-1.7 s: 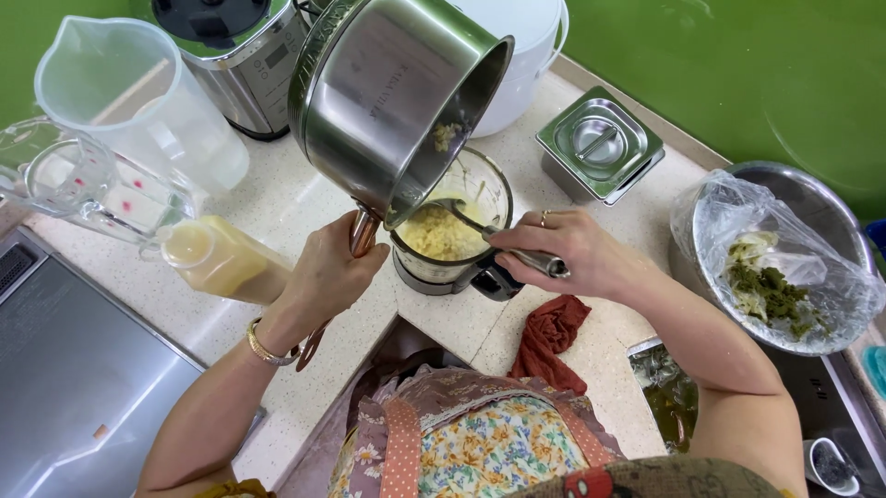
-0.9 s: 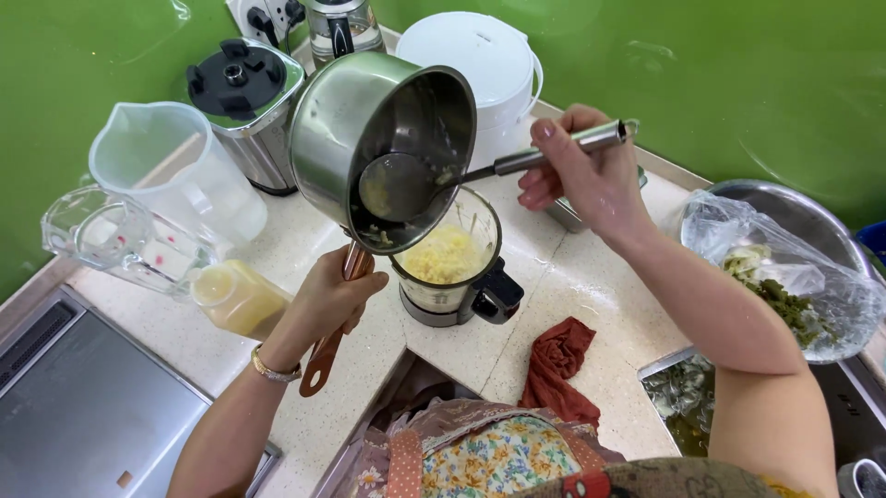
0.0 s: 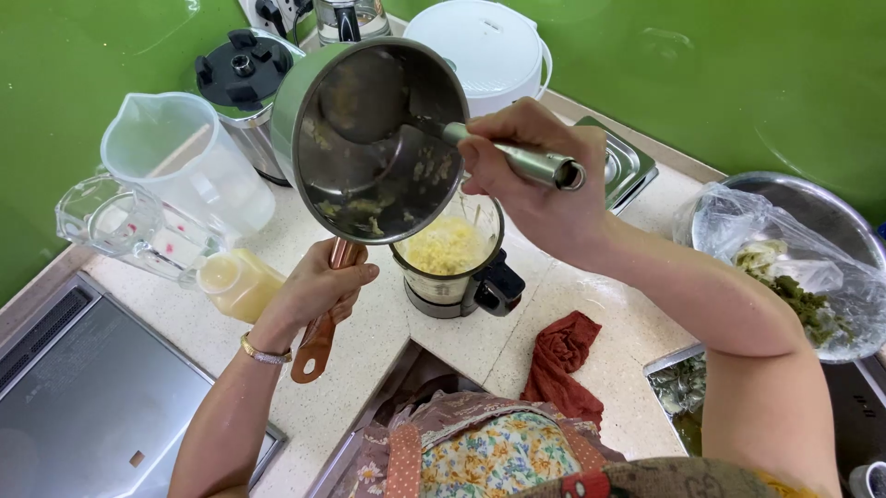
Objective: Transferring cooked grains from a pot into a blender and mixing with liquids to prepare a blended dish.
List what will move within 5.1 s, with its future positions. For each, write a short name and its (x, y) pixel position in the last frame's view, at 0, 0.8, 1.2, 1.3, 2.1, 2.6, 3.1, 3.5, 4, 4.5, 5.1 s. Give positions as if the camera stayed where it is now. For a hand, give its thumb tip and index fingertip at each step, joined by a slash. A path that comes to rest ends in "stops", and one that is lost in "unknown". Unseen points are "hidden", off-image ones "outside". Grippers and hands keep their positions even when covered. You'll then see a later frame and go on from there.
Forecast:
steel saucepan with copper handle: (371, 138) (387, 146) (390, 148) (389, 147) (399, 142) (409, 150) stops
steel ladle: (454, 134) (462, 247) (487, 258) (486, 254) (497, 277) (500, 245) (538, 252) (520, 234) (489, 256) (545, 270) (543, 250)
left hand: (377, 266)/(360, 270) (381, 284)/(355, 278) (378, 280)/(360, 274) (377, 278)/(359, 275) (385, 270)/(364, 276) (383, 275)/(357, 282) (382, 278)/(359, 282) (383, 279)/(356, 286) stops
right hand: (468, 152)/(467, 152) (498, 298)/(477, 277) (541, 307)/(499, 290) (545, 306)/(504, 293) (542, 342)/(519, 322) (544, 295)/(517, 283) (557, 316)/(551, 300) (542, 288)/(524, 275) (522, 303)/(505, 289) (579, 330)/(561, 316) (558, 323)/(550, 304)

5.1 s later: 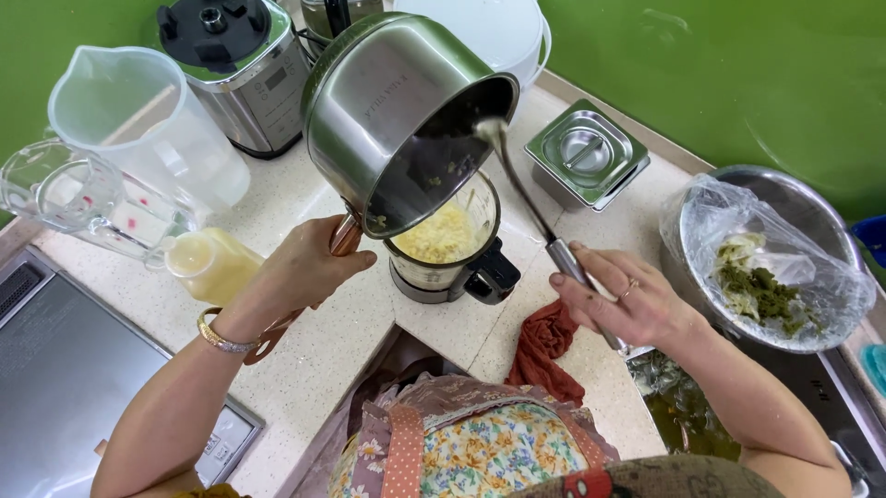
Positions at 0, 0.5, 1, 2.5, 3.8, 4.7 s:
steel saucepan with copper handle: (410, 122) (410, 124) (411, 124) (406, 116) (304, 121) outside
steel ladle: (548, 234) (496, 245) (540, 260) (543, 309) (624, 228) (512, 164)
left hand: (377, 260)/(347, 266) (376, 259)/(347, 266) (377, 260)/(346, 267) (382, 255)/(354, 260) (338, 269)/(320, 282) outside
right hand: (560, 308)/(554, 290) (535, 297)/(516, 283) (563, 327)/(555, 311) (593, 374)/(581, 363) (720, 243)/(683, 241) (389, 372)/(374, 357)

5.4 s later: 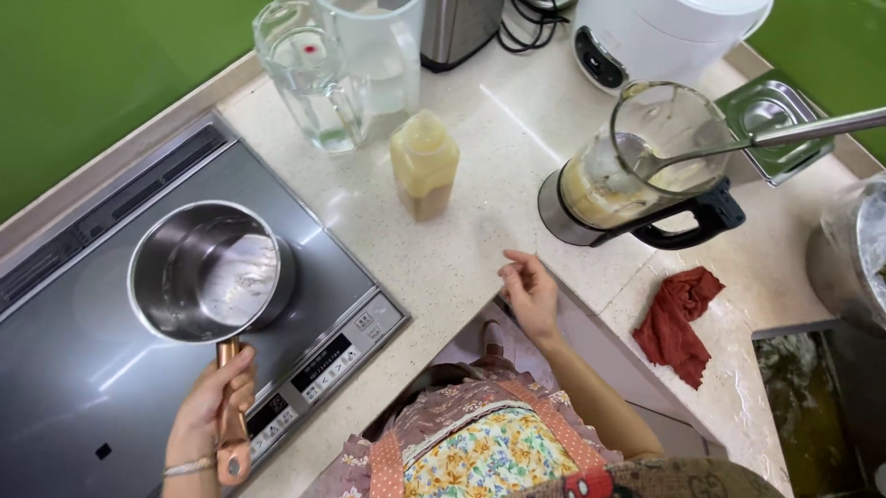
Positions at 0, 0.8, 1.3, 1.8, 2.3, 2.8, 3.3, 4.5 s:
steel saucepan with copper handle: (212, 273) (234, 267) stops
steel ladle: (741, 144) (741, 144) (741, 144) (741, 144) (741, 144) (741, 144) (741, 144) (860, 157)
glass electric kettle: outside outside outside outside outside (668, 117) (648, 116) (559, 127)
left hand: (250, 352)/(249, 358) (586, 34)/(573, 17) outside outside outside (632, 101)/(605, 101) (634, 117)/(590, 117) (546, 150)/(520, 159)
right hand: (505, 271)/(503, 257) (636, 228)/(622, 233) unknown

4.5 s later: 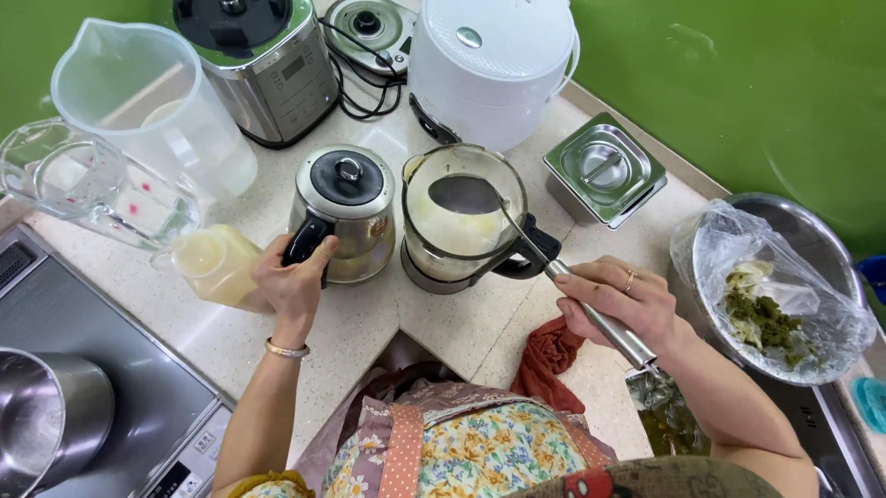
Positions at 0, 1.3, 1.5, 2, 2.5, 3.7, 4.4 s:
steel ladle: (545, 259) (107, 392) (59, 424) hidden hidden (12, 412) (12, 412)
glass blender jar with black handle: (460, 217) (460, 217) (460, 217) (460, 217) (460, 217) (460, 217) (435, 240)
round black and steel blender lid: hidden hidden hidden outside outside (589, 297) (420, 164)
left hand: (332, 241)/(312, 251) (253, 492)/(241, 457) (255, 490)/(235, 445) (494, 431)/(514, 384) (700, 488)/(725, 456) (433, 341)/(421, 315) (417, 199)/(429, 158)
right hand: (561, 299)/(562, 282) (57, 412)/(71, 410) (100, 448)/(88, 407) (653, 433)/(677, 423) outside (611, 265)/(610, 212) (492, 257)/(525, 194)

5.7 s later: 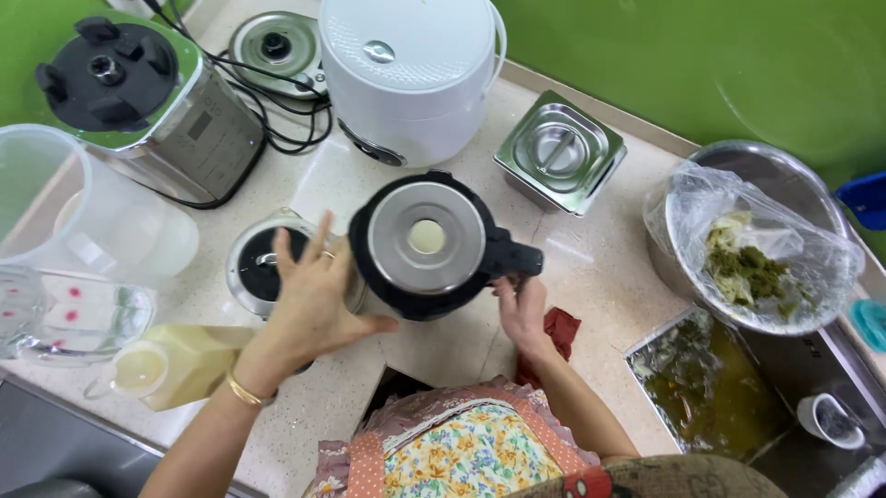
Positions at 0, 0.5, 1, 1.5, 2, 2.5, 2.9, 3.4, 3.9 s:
glass blender jar with black handle: (425, 270) (480, 270) (343, 122) (91, 7) outside outside (94, 22) stops
round black and steel blender lid: (425, 242) (456, 246) (150, 17) outside outside outside outside outside outside
square steel container lid: (559, 149) (559, 149) (559, 149) (559, 149) (559, 149) (559, 149) (559, 149) (570, 154) (275, 40)
left hand: (391, 330)/(346, 230) (451, 333)/(398, 222) (267, 214)/(33, 45) (30, 30)/outside outside outside (51, 20)/outside (353, 157)/(348, 85) (260, 86)/(255, 57)
right hand: (499, 276)/(504, 264) (516, 264)/(529, 237) (418, 57)/(409, 55) outside outside outside (356, 182)/(352, 166) (562, 152)/(580, 140) (354, 35)/outside

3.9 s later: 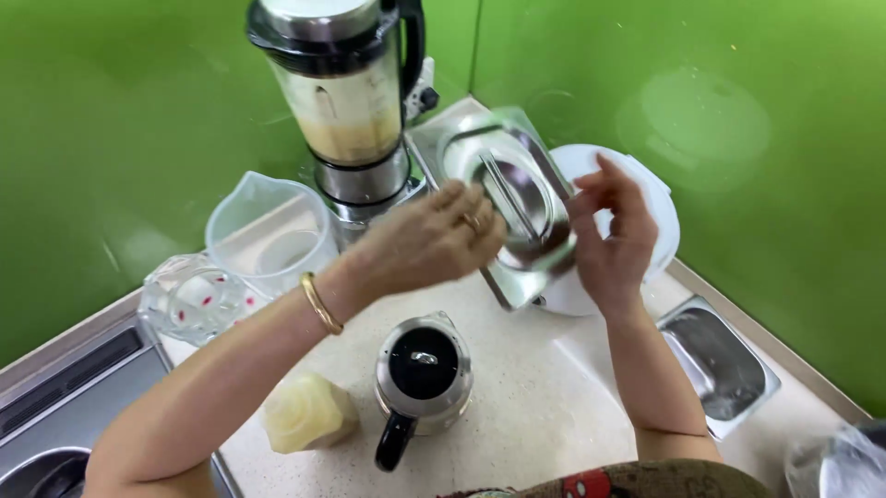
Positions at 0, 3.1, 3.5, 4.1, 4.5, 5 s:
square steel container lid: (501, 201) hidden hidden outside outside (297, 8)
right hand: (562, 212)/(572, 173) (410, 241)/(419, 222) (413, 239)/(425, 220) (419, 242)/(429, 217) (415, 212)/(423, 187) (417, 259)/(422, 236)

